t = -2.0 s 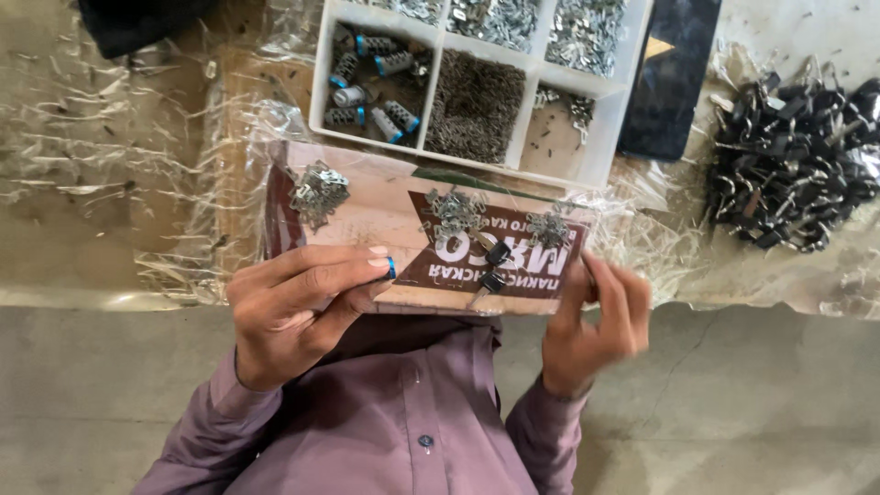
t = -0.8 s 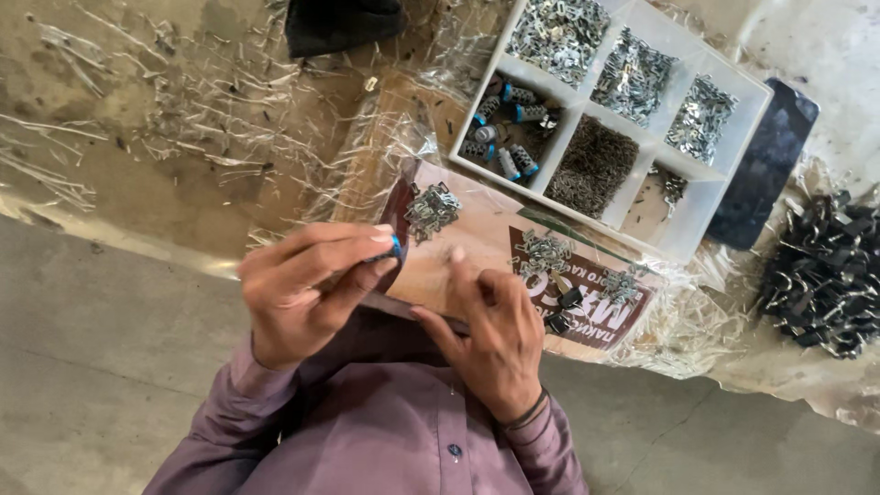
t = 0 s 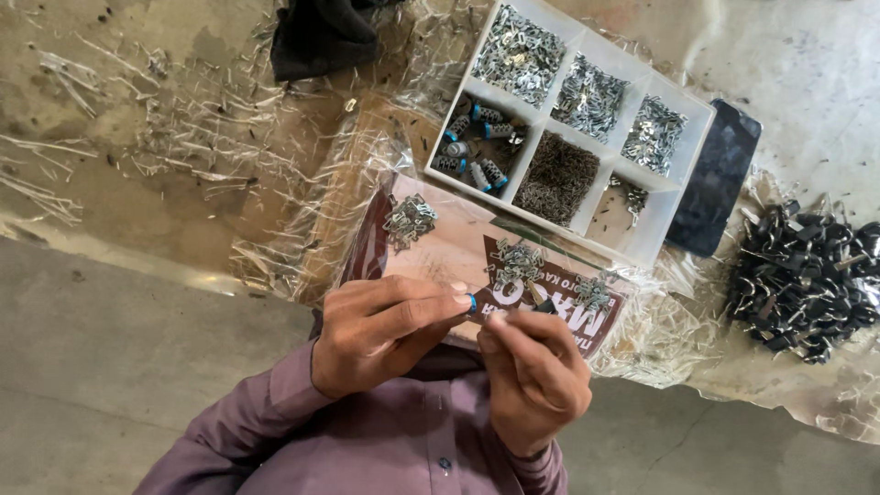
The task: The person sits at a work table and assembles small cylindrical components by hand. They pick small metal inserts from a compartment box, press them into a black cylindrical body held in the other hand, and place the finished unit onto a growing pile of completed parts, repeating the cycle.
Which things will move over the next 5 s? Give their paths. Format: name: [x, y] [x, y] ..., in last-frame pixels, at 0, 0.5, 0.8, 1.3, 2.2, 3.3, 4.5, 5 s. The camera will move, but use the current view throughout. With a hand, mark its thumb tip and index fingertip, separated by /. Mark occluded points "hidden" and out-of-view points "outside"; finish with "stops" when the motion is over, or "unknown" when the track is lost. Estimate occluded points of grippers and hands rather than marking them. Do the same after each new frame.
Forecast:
slotted lock cylinder with blue cap: [467, 304] [471, 300] [475, 300] [478, 311] [484, 330] hidden hidden hidden
pair of black-headed keys: [543, 305] [543, 305] [543, 305] [543, 305] [528, 343] hidden hidden hidden
pair of black-headed keys: hidden hidden hidden hidden hidden hidden [806, 335] [767, 323]
left hand: [450, 316]/[459, 300] [454, 314]/[464, 299] [449, 318]/[467, 300] [448, 313]/[469, 294] [478, 340]/[495, 314] [380, 274]/[376, 255] [502, 282]/[502, 255] [530, 259]/[533, 239]
right hand: [482, 329]/[496, 319] [488, 320]/[505, 318] [482, 318]/[512, 321] [539, 341]/[571, 337] [526, 349]/[544, 331] [648, 293]/[696, 242] [822, 335]/[815, 321] [774, 333]/[774, 314]

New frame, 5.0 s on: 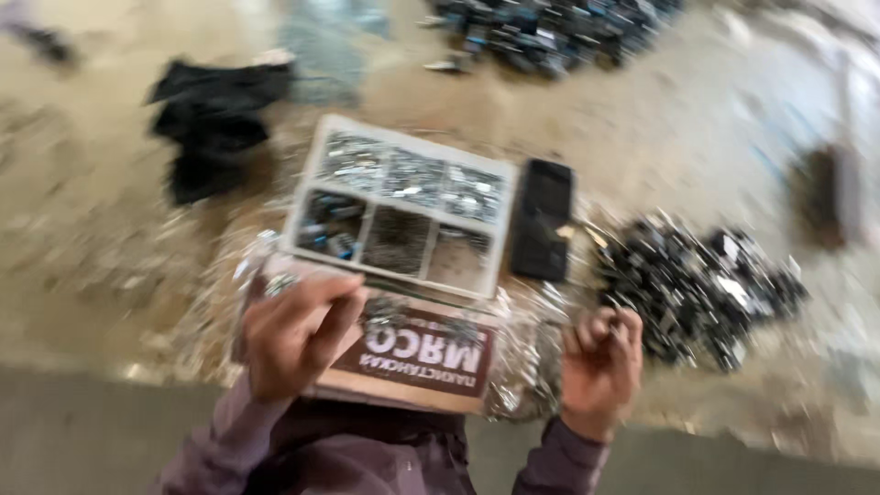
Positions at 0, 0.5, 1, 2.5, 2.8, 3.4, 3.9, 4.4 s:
pair of black-headed keys: [605, 327] [568, 325] [551, 312] stops
left hand: [354, 301]/[347, 283] [335, 224]/[342, 208] [335, 225]/[351, 210] [384, 230]/[380, 182] [381, 233]/[376, 190] [384, 236]/[376, 195] stops
right hand: [615, 336]/[610, 318] [556, 304]/[566, 303] [578, 310]/[578, 310] [417, 240]/[430, 231] [404, 225]/[413, 218] [412, 223]/[409, 225] [403, 221]/[407, 219] [402, 243]/[402, 226]

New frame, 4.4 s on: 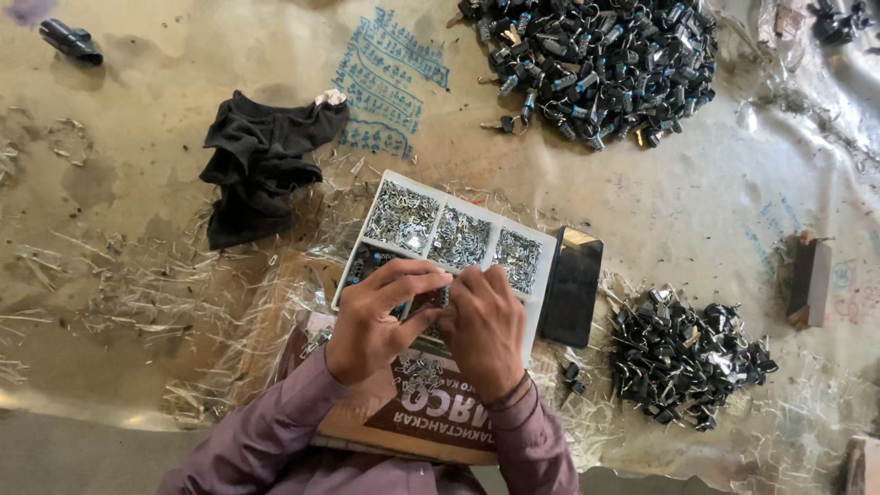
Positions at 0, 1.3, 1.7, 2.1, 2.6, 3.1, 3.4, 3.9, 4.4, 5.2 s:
right hand: [447, 306]/[452, 292] [446, 290]/[450, 282] [448, 303]/[448, 299] [438, 309]/[445, 301] [445, 283]/[450, 278] [452, 300]/[455, 296] [446, 304]/[445, 298] [449, 312]/[455, 303] [441, 290]/[448, 282] [446, 305]/[447, 297]

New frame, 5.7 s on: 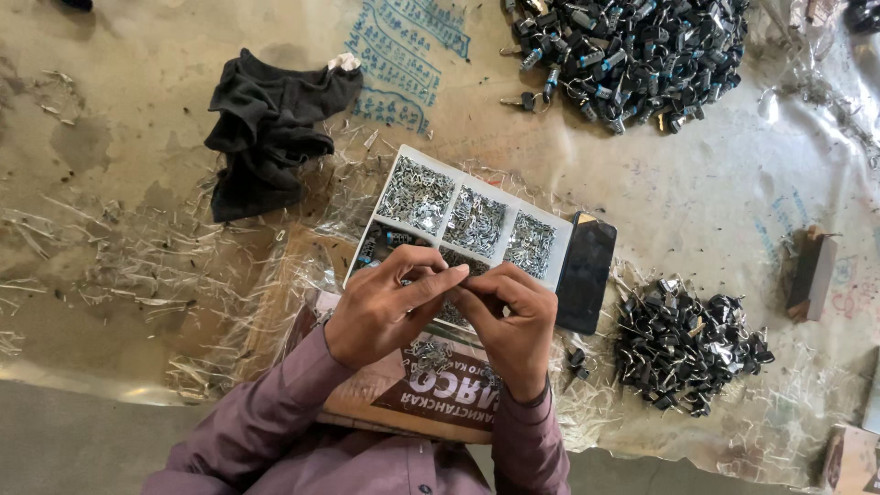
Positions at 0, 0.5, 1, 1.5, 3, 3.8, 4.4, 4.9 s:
slotted lock cylinder with blue cap: [448, 283] [446, 283] [446, 284] [447, 281] [441, 269] [455, 279] [455, 283] [451, 321]
left hand: [442, 295]/[462, 268] [450, 299]/[449, 259] [448, 295]/[450, 262] [443, 293]/[451, 259] [446, 285]/[445, 244] [447, 296]/[453, 261] [448, 300]/[456, 265] [449, 346]/[462, 299]
right hand: [457, 290]/[465, 285] [465, 283]/[460, 278] [460, 286]/[460, 278] [455, 293]/[459, 280] [470, 283]/[481, 274] [463, 298]/[467, 282] [461, 298]/[474, 277] [478, 344]/[481, 323]

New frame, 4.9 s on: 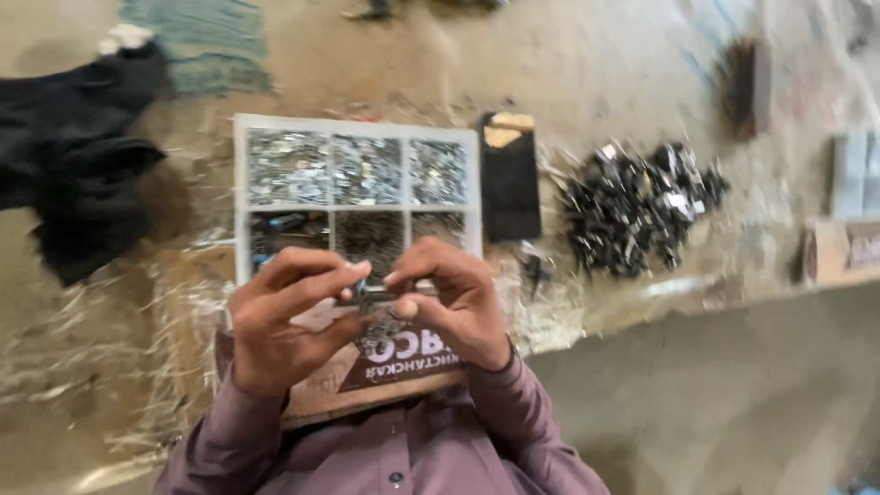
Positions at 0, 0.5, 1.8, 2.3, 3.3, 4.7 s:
slotted lock cylinder with blue cap: [362, 293] [368, 323] [415, 423] [420, 419] [424, 408] [402, 391]
left hand: [374, 317]/[361, 267] [386, 338]/[369, 292] [416, 443]/[419, 399] [417, 435]/[412, 400] [418, 426]/[419, 391] [407, 407]/[399, 371]
right hand: [401, 305]/[397, 281] [473, 327]/[478, 318] [425, 401]/[429, 387] [441, 405]/[451, 400] [437, 392]/[443, 389] [424, 397]/[433, 374]

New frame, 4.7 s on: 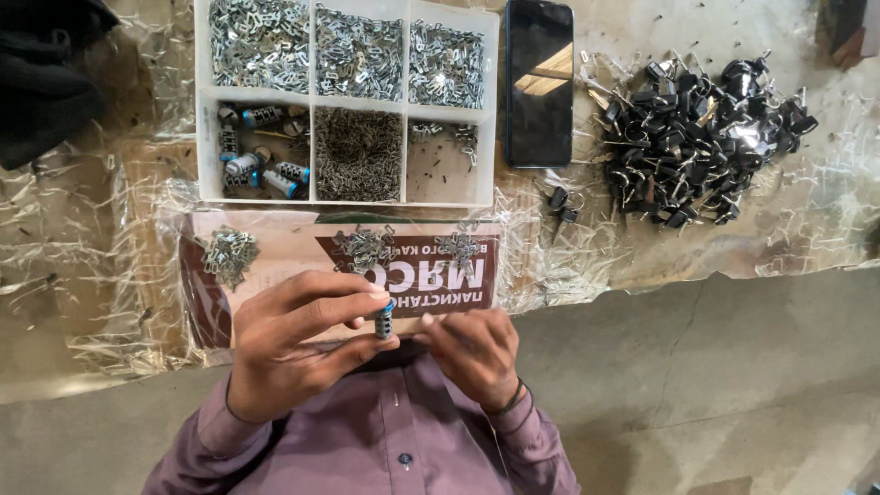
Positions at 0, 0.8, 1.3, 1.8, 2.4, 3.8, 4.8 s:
slotted lock cylinder with blue cap: [384, 320] [406, 338] [418, 343] [411, 329] [282, 307] [367, 339] [193, 316]
left hand: [389, 340]/[380, 296] [408, 356]/[403, 313] [415, 365]/[414, 320] [409, 350]/[410, 312] [304, 325]/[269, 285] [370, 362]/[363, 319] [215, 333]/[163, 297]
right hand: [419, 337]/[429, 312] [436, 344]/[434, 336] [445, 335]/[461, 337] [429, 329]/[431, 317] [356, 349]/[371, 293] [396, 336]/[394, 323] [283, 339]/[295, 268]

